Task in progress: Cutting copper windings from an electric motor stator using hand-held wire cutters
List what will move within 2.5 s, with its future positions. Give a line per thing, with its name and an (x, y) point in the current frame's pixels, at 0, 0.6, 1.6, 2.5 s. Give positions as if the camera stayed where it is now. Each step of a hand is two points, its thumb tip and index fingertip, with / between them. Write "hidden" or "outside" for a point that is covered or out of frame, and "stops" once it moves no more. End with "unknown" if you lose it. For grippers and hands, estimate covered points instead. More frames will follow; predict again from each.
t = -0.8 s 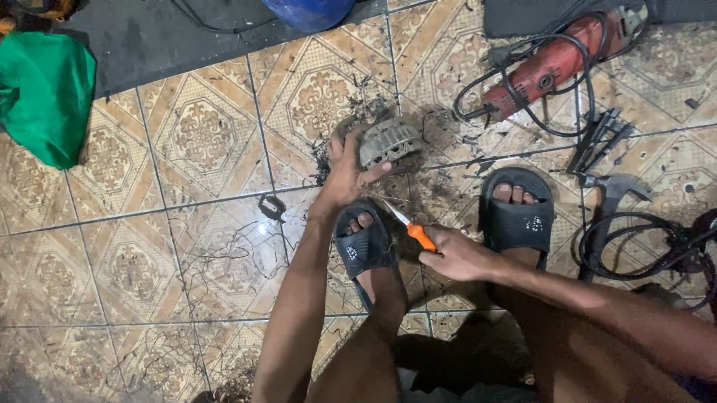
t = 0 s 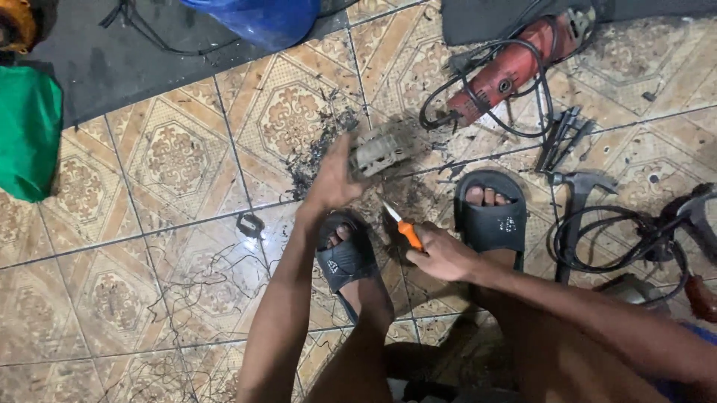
grey motor stator: (387, 149) (379, 137) stops
orange-handled wire cutters: (408, 231) (410, 243) (413, 200) (440, 264)
left hand: (379, 180)/(363, 130) (395, 136)/(371, 131) (400, 128)/(374, 125) (390, 131)/(368, 122)
right hand: (413, 260)/(416, 251) (412, 269)/(411, 256) (418, 198)/(421, 206) (450, 274)/(448, 262)

